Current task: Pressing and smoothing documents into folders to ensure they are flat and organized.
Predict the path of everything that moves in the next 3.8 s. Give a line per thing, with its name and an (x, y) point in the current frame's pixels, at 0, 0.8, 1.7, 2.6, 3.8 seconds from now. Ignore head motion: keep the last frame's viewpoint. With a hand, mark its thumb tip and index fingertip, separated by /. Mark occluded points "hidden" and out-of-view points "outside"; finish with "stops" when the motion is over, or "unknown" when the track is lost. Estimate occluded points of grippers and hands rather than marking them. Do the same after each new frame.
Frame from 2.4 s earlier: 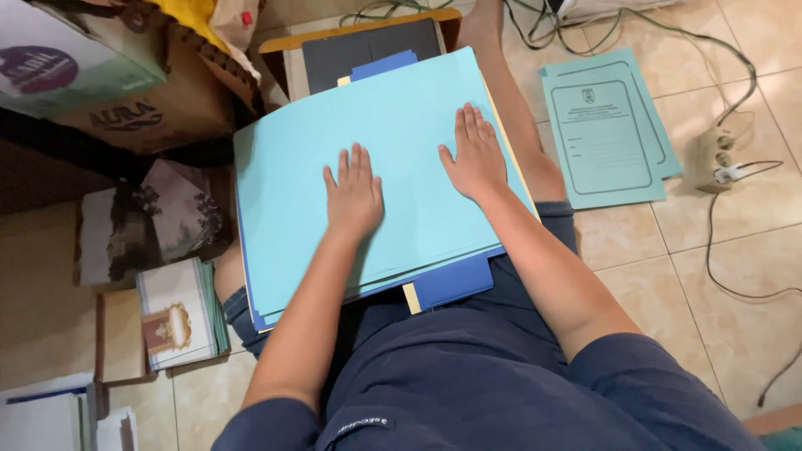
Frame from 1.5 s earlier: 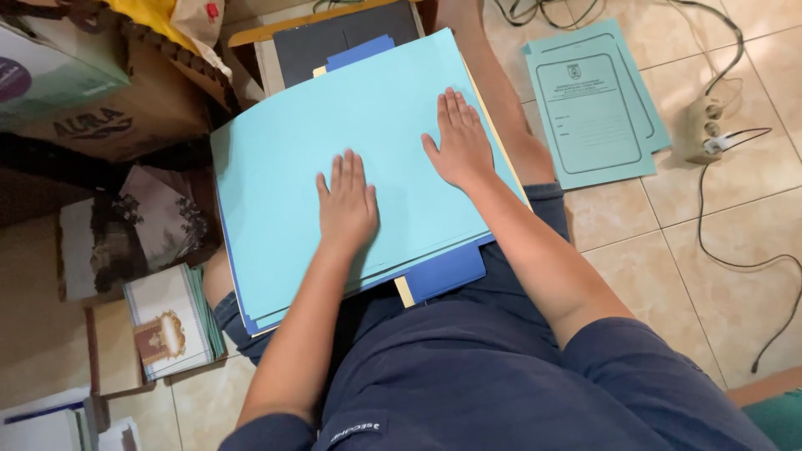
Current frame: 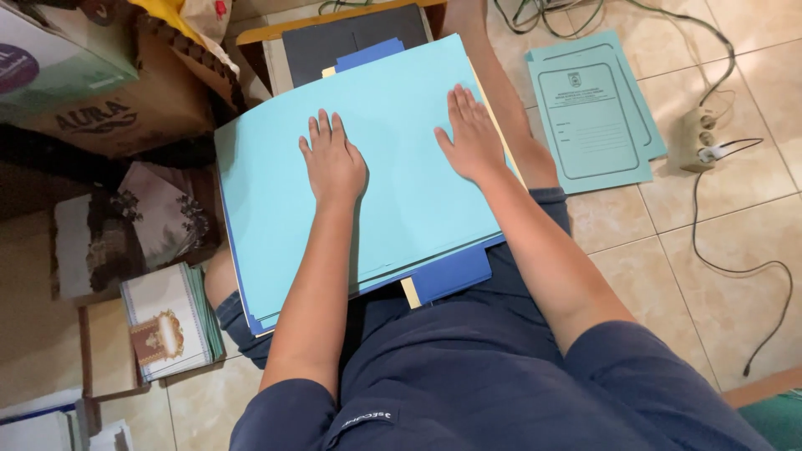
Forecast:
left hand: (345, 145)/(333, 121) (345, 146)/(333, 122) (369, 155)/(346, 129) (367, 155)/(354, 129) (356, 101)/(335, 80)
right hand: (441, 128)/(456, 92) (426, 103)/(445, 69) (426, 117)/(446, 86) stops

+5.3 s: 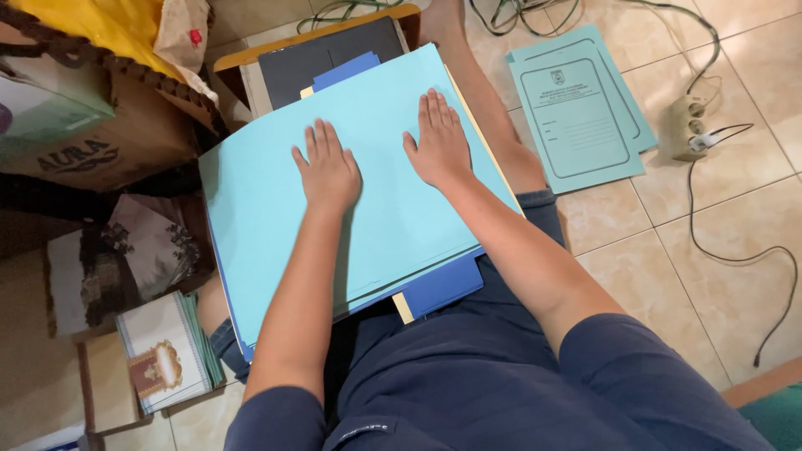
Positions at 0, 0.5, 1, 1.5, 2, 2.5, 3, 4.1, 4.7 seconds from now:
light blue paper folder with printed cover: (574, 120) (574, 120) (574, 120) (575, 111) (589, 93) (440, 115) (420, 139) (403, 155) (397, 164)
left hand: (347, 153)/(328, 129) (337, 158)/(324, 131) (337, 157)/(322, 130) (339, 157)/(322, 130) (339, 158)/(323, 131) (340, 161)/(326, 134) (358, 157)/(329, 134) (362, 185)/(338, 155) (357, 181)/(334, 155)
right hand: (406, 134)/(425, 100) (408, 134)/(424, 101) (481, 163)/(477, 149) (544, 168)/(558, 153) (613, 113)/(609, 120) (425, 200)/(424, 203) (505, 160)/(524, 139) (484, 179)/(485, 146) (477, 195)/(480, 154)

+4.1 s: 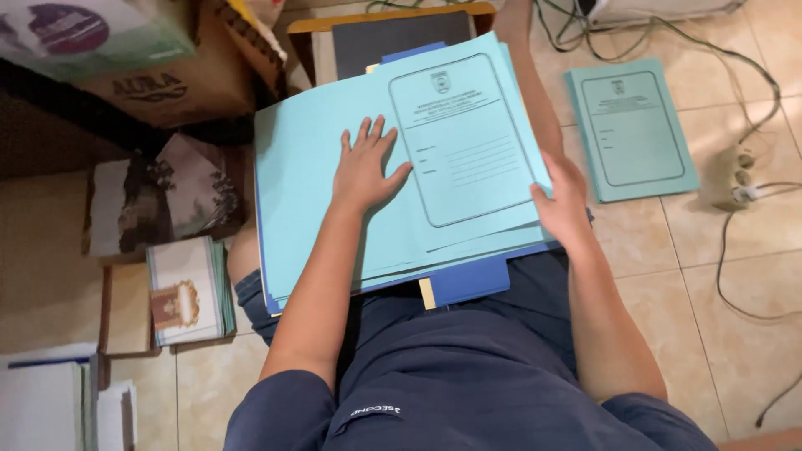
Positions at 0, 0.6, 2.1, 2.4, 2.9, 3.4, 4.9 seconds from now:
light blue paper folder with printed cover: (461, 142) (453, 149) (463, 152) (462, 153) (460, 154) (454, 155) (394, 167)
left hand: (409, 165)/(391, 131) (406, 160)/(387, 131) (396, 152)/(387, 128) (396, 153)/(386, 128) (394, 154)/(385, 128) (394, 156)/(386, 129) (317, 147)/(321, 127)
right hand: (531, 182)/(540, 149) (523, 196)/(533, 156) (531, 194)/(539, 164) (527, 196)/(534, 167) (532, 194)/(531, 167) (522, 194)/(517, 164) (390, 193)/(393, 147)

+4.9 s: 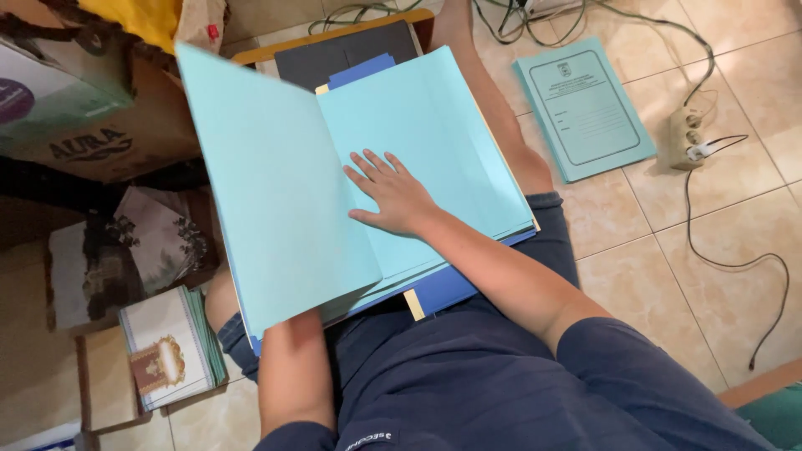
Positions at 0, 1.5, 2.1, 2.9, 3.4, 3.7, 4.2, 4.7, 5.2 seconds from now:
light blue paper folder with printed cover: (351, 188) (371, 183) (367, 192) stops
left hand: (270, 181)/(272, 161) (342, 116)/(322, 96) (354, 165)/(336, 141) (349, 165)/(337, 141) stops
right hand: (350, 215)/(345, 169) (411, 161)/(405, 132) (443, 176)/(452, 146) (460, 206)/(442, 181) (484, 227)/(474, 184) (481, 226)/(461, 199) (484, 228)/(484, 187) (488, 208)/(505, 178) (469, 175)/(464, 164)

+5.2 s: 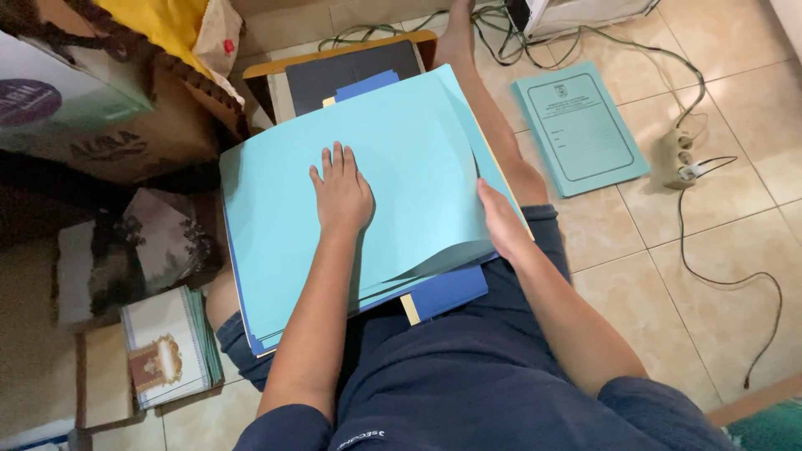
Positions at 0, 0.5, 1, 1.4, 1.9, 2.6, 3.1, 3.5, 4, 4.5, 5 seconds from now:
left hand: (356, 173)/(348, 150) (368, 175)/(354, 151) (386, 181)/(358, 154) (389, 180)/(358, 153) (376, 172)/(347, 152) (371, 172)/(339, 148) (367, 173)/(338, 150) (365, 174)/(335, 149) (350, 165)/(343, 152) (358, 170)/(347, 149) (358, 169)/(345, 148)
right hand: (473, 184)/(468, 175) (502, 202)/(505, 174) (416, 187)/(428, 153) (441, 170)/(458, 139) (432, 155)/(445, 123) (411, 104)/(424, 73) (440, 169)/(457, 135) (412, 109)/(425, 76) (372, 189)/(364, 159) (430, 124)/(445, 96) (444, 157)/(451, 126)

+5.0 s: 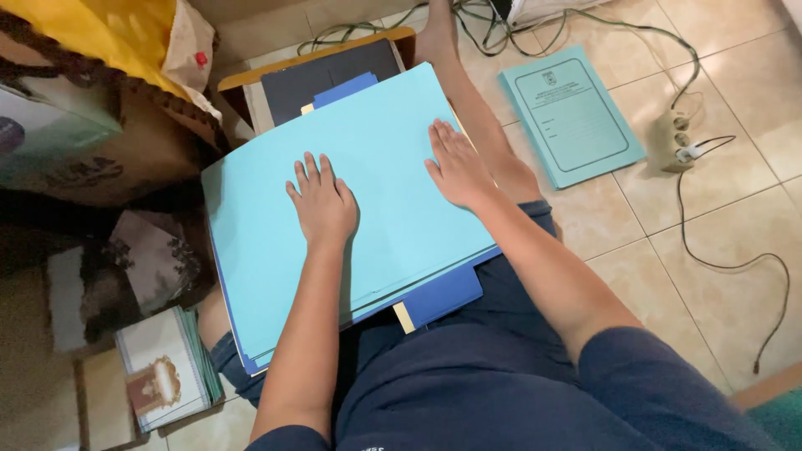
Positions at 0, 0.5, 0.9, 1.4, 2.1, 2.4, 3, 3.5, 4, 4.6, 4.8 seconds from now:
left hand: (337, 181)/(323, 160) (335, 183)/(323, 161) (325, 179)/(310, 161) (345, 193)/(330, 170) (333, 149)/(312, 131) (355, 198)/(337, 175) (330, 141)/(305, 119) (332, 176)/(318, 154) (329, 178)/(315, 152) stops
right hand: (426, 161)/(431, 128) (399, 148)/(409, 113) (349, 213)/(338, 176) (400, 134)/(423, 104) (399, 135)/(422, 104) (393, 138)/(417, 107) (405, 137)/(429, 101) (409, 165)/(432, 131) (389, 136)/(410, 101) (350, 162)/(373, 125) (352, 139)/(375, 100)

